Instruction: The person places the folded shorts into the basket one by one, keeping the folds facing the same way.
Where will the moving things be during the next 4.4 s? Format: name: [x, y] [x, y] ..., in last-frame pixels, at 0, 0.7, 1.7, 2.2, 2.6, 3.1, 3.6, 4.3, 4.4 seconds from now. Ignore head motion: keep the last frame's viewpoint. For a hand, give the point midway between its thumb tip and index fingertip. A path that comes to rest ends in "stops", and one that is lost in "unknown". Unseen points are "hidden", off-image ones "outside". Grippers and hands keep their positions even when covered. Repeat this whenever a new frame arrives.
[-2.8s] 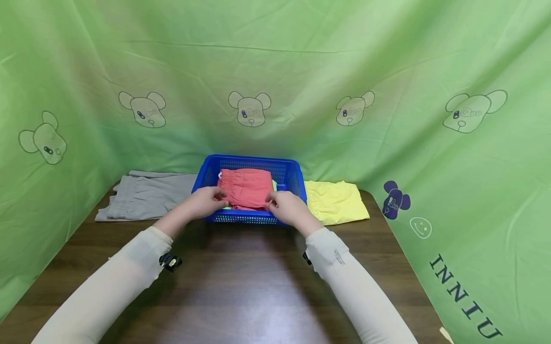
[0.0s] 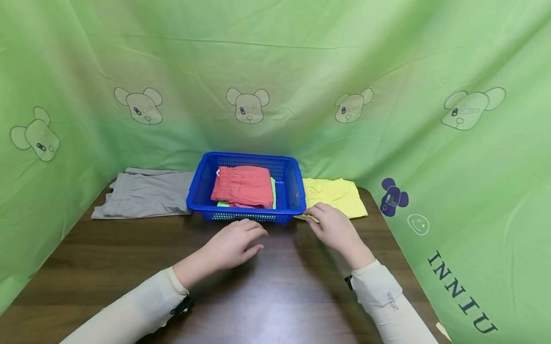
left hand: [271, 244] [292, 247] [325, 247] [333, 235] [335, 233] [327, 223] [327, 223] [326, 227] [327, 227]
right hand: [312, 218] [325, 215] [342, 209] [345, 208] [348, 206] [347, 204] [345, 207] stops

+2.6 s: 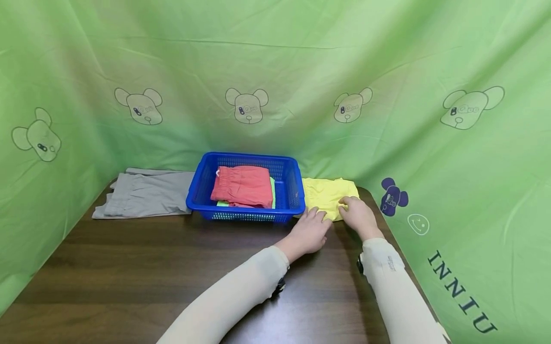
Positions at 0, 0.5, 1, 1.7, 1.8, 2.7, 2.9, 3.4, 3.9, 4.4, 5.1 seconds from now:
folded yellow shorts: [330, 198] [329, 198] [329, 199] [329, 201] [329, 202] [330, 210] [330, 211] [330, 215] [330, 219] [331, 223] [330, 228]
left hand: [334, 233] [326, 223] [326, 222] [326, 227] [326, 227] [331, 232] [330, 234] [331, 239] [333, 244] [335, 250] [335, 262]
right hand: [347, 206] [346, 203] [344, 206] [346, 209] [346, 210] [350, 219] [351, 220] [353, 224] [354, 228] [355, 233] [355, 238]

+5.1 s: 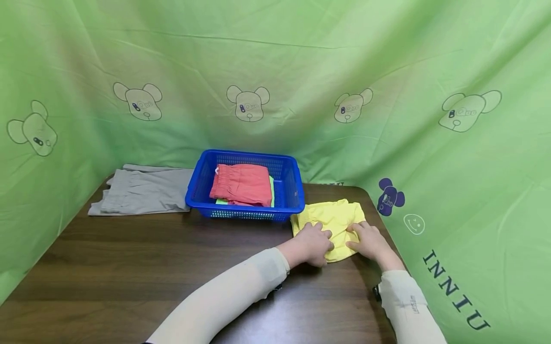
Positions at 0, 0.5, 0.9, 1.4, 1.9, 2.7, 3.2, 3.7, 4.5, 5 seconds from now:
folded yellow shorts: [330, 227] [329, 231] [329, 233] [326, 236] [322, 239] [314, 242] [310, 245] [305, 246] [293, 248] [287, 248]
left hand: [334, 261] [336, 266] [337, 269] [338, 271] [333, 275] [318, 279] [308, 279] [299, 280] [283, 279] [276, 278]
right hand: [354, 238] [355, 241] [355, 244] [355, 246] [350, 249] [341, 254] [337, 256] [332, 258] [322, 262] [316, 263]

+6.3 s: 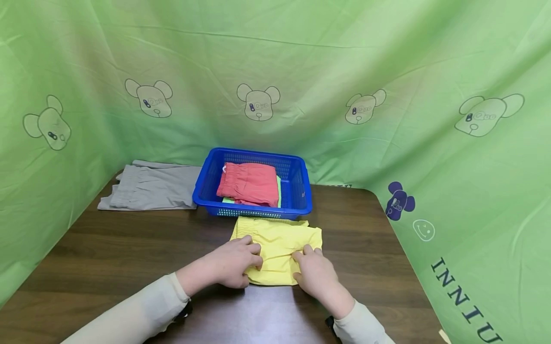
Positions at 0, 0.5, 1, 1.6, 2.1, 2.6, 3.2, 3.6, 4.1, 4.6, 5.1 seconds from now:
folded yellow shorts: [275, 250] [269, 250] [262, 250] [255, 249] stops
left hand: [257, 278] [249, 277] [241, 277] [230, 275] [226, 271] [232, 265] [233, 254] [230, 243] [223, 231] [214, 229] [216, 231]
right hand: [300, 270] [294, 271] [287, 271] [279, 269] [279, 265] [282, 263] [287, 254] [293, 245] [301, 237] [306, 237] [304, 241]

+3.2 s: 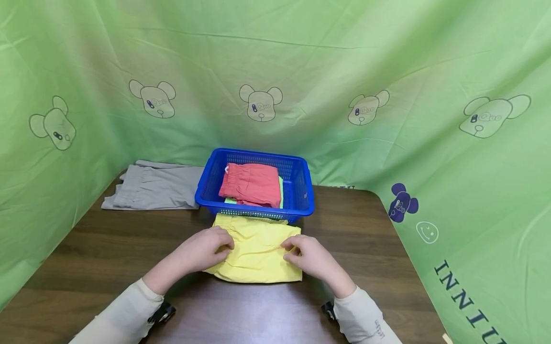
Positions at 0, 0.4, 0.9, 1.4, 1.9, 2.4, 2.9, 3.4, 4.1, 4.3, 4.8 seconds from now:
left hand: [234, 254] [232, 243] [225, 232] [216, 229] [217, 231] [221, 231] [219, 236] [221, 237] [224, 234] stops
right hand: [288, 255] [294, 246] [302, 238] [307, 238] [305, 242] [301, 245] [298, 244] [295, 246] stops

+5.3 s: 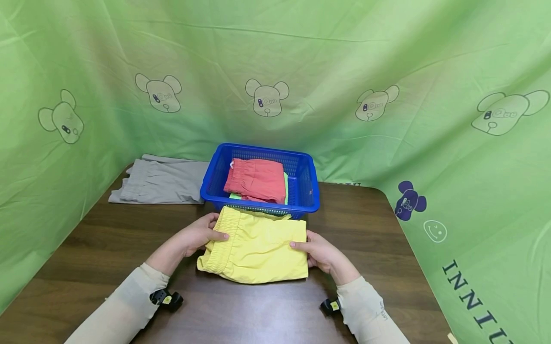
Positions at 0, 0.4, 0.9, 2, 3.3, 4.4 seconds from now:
folded yellow shorts: [257, 246] [257, 247] [257, 248] [257, 244] [260, 232] [260, 209]
left hand: [231, 229] [231, 229] [230, 231] [228, 226] [226, 213] [230, 191]
right hand: [295, 242] [296, 243] [296, 244] [299, 242] [304, 231] [303, 209]

